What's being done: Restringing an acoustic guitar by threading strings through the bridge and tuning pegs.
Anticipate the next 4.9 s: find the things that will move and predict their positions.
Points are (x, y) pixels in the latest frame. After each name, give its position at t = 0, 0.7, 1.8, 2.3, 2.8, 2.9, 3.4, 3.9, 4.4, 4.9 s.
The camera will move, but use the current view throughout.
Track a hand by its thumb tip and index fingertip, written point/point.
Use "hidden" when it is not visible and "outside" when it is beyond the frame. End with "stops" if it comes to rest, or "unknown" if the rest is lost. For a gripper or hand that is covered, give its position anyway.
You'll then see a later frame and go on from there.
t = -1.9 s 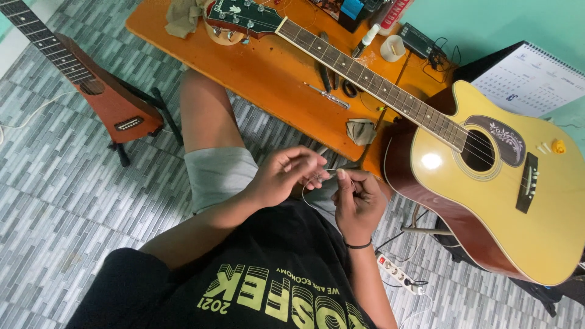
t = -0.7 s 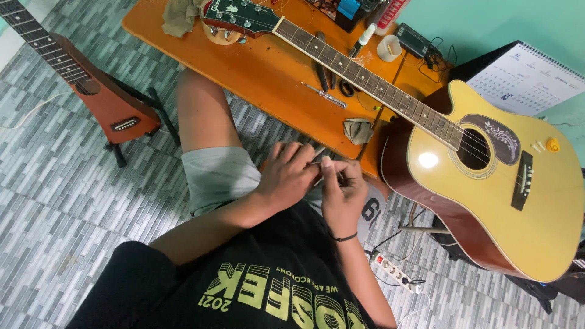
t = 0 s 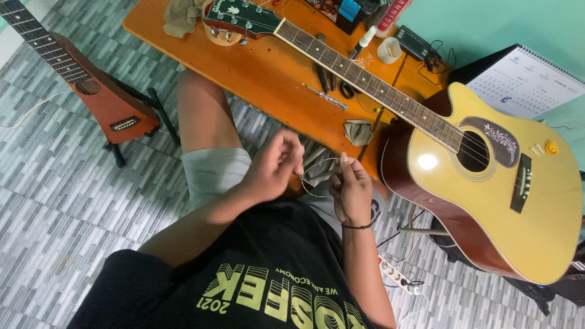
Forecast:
thin metal guitar string: (320, 177) (314, 182) (315, 183) (308, 190) (312, 184) (311, 183) (316, 174) (320, 172) (319, 176) (316, 178)
left hand: (302, 152)/(301, 154) (318, 173)/(323, 184) (292, 146)/(302, 153) (307, 189)/(313, 190) (309, 186)/(312, 168) (305, 180)/(307, 166) (312, 172)/(308, 169) (321, 168)/(311, 172) (318, 159)/(322, 151) (320, 169)/(324, 179)
right hand: (343, 155)/(337, 165) (337, 164)/(335, 165) (347, 162)/(338, 171) (333, 169)/(330, 171) (333, 164)/(334, 168) (332, 164)/(332, 169) (331, 163)/(331, 168) (332, 158)/(330, 166) (342, 162)/(336, 170) (342, 167)/(338, 172)

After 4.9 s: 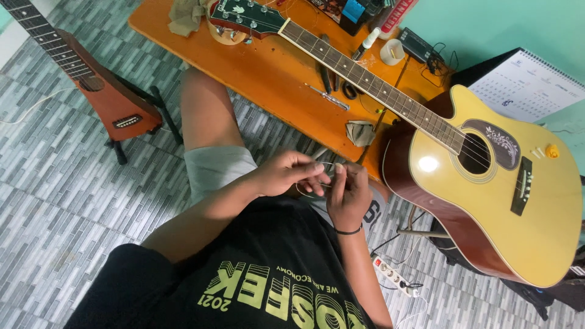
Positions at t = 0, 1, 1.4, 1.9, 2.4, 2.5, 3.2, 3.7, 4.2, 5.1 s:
thin metal guitar string: (318, 178) (319, 185) (308, 194) (317, 185) (327, 173) (329, 173) (312, 190) (320, 179) (328, 175) (329, 173)
left hand: (322, 169)/(326, 179) (306, 157)/(309, 169) (322, 186)/(314, 203) (313, 175)/(317, 170) (321, 176)/(323, 165) (323, 177)/(326, 166) (311, 166)/(305, 168) (311, 159)/(314, 157) (305, 158)/(304, 164) (321, 177)/(319, 174)
right hand: (345, 167)/(340, 172) (352, 174)/(343, 179) (334, 182)/(332, 182) (341, 171)/(338, 175) (345, 168)/(341, 173) (346, 168)/(341, 173) (347, 172)/(339, 176) (344, 166)/(340, 170) (363, 161)/(354, 166) (348, 167)/(343, 173)

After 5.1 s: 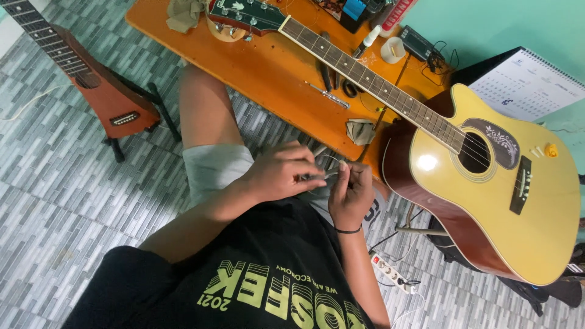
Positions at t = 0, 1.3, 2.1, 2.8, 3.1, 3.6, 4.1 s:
thin metal guitar string: (328, 171) (327, 168) (310, 181) (329, 167) (334, 169) (323, 169) (322, 163)
left hand: (321, 175)/(319, 172) (325, 178)/(319, 172) (319, 173)/(312, 178) (321, 178)/(321, 170) (316, 175)/(306, 181) (299, 148)/(294, 159) (315, 150)/(319, 150)
right hand: (348, 165)/(343, 170) (348, 165)/(343, 169) (339, 167)/(334, 170) (345, 165)/(339, 169) (362, 164)/(355, 168) (358, 166)/(348, 174) (343, 165)/(338, 170)

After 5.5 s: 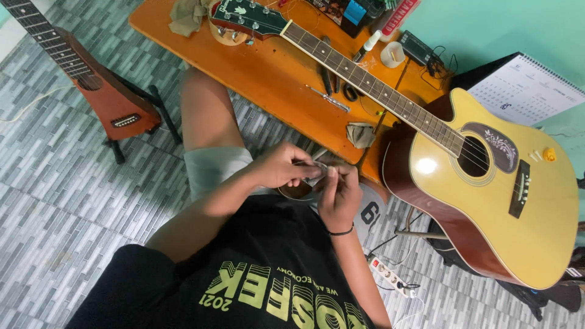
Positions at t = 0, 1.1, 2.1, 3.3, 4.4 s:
thin metal guitar string: (306, 181) (320, 176) (309, 174) (272, 155) (476, 143)
left hand: (319, 171)/(314, 173) (278, 121)/(276, 143) (290, 121)/(287, 143) (242, 101)/(257, 121) (492, 134)/(497, 129)
right hand: (339, 171)/(332, 175) (369, 169)/(369, 173) (327, 184)/(321, 173) (312, 177)/(316, 163) (563, 202)/(566, 200)

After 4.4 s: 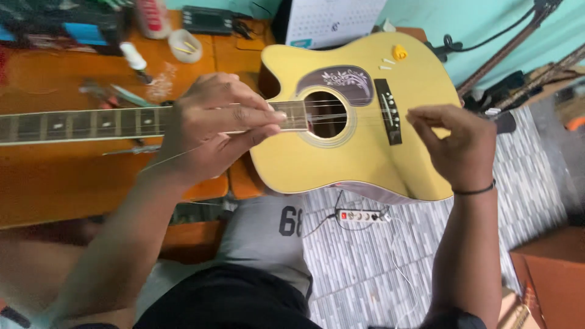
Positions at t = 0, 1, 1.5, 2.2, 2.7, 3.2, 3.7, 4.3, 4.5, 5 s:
thin metal guitar string: (291, 123) (302, 108) (301, 109) (289, 108) (297, 104) (303, 101) (265, 93) (262, 95) stops
white bridge pin: (385, 68) (385, 68) (385, 68) (385, 68) (385, 68) (385, 68) (385, 68) (383, 64) (399, 88) (406, 103)
left hand: (275, 129)/(279, 118) (290, 102)/(288, 95) (288, 104)/(286, 98) (278, 103)/(275, 98) (289, 93)/(286, 94) (302, 79)/(300, 79) (263, 94)/(261, 96) (259, 98)/(256, 99) stops
right hand: (409, 117)/(411, 114) (410, 93)/(408, 94) (407, 105)/(406, 104) (399, 117)/(392, 114) (396, 107)/(392, 103) (386, 111)/(382, 106) (386, 80)/(389, 79) (389, 73)/(386, 61) (398, 88)/(403, 67) (403, 102)/(406, 96)

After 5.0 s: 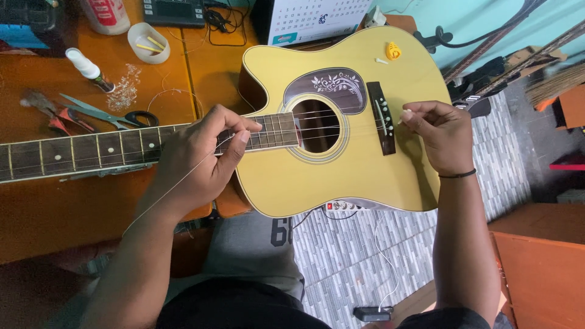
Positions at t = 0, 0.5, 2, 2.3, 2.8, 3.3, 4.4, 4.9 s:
thin metal guitar string: (251, 133) (252, 131) (251, 129) (250, 129) (253, 132) (248, 139) outside outside
white bridge pin: (406, 114) (396, 116) (389, 124) (390, 127) (387, 123) (387, 126) hidden hidden
left hand: (246, 134)/(242, 134) (246, 134)/(242, 133) (244, 131)/(241, 132) (244, 132)/(241, 131) (248, 135)/(241, 137) (244, 140)/(241, 139) outside outside
right hand: (404, 115)/(407, 109) (397, 114)/(406, 114) (395, 124)/(394, 120) (398, 117)/(400, 123) (390, 123)/(403, 129) (390, 121)/(397, 126) (88, 147)/(107, 147) outside

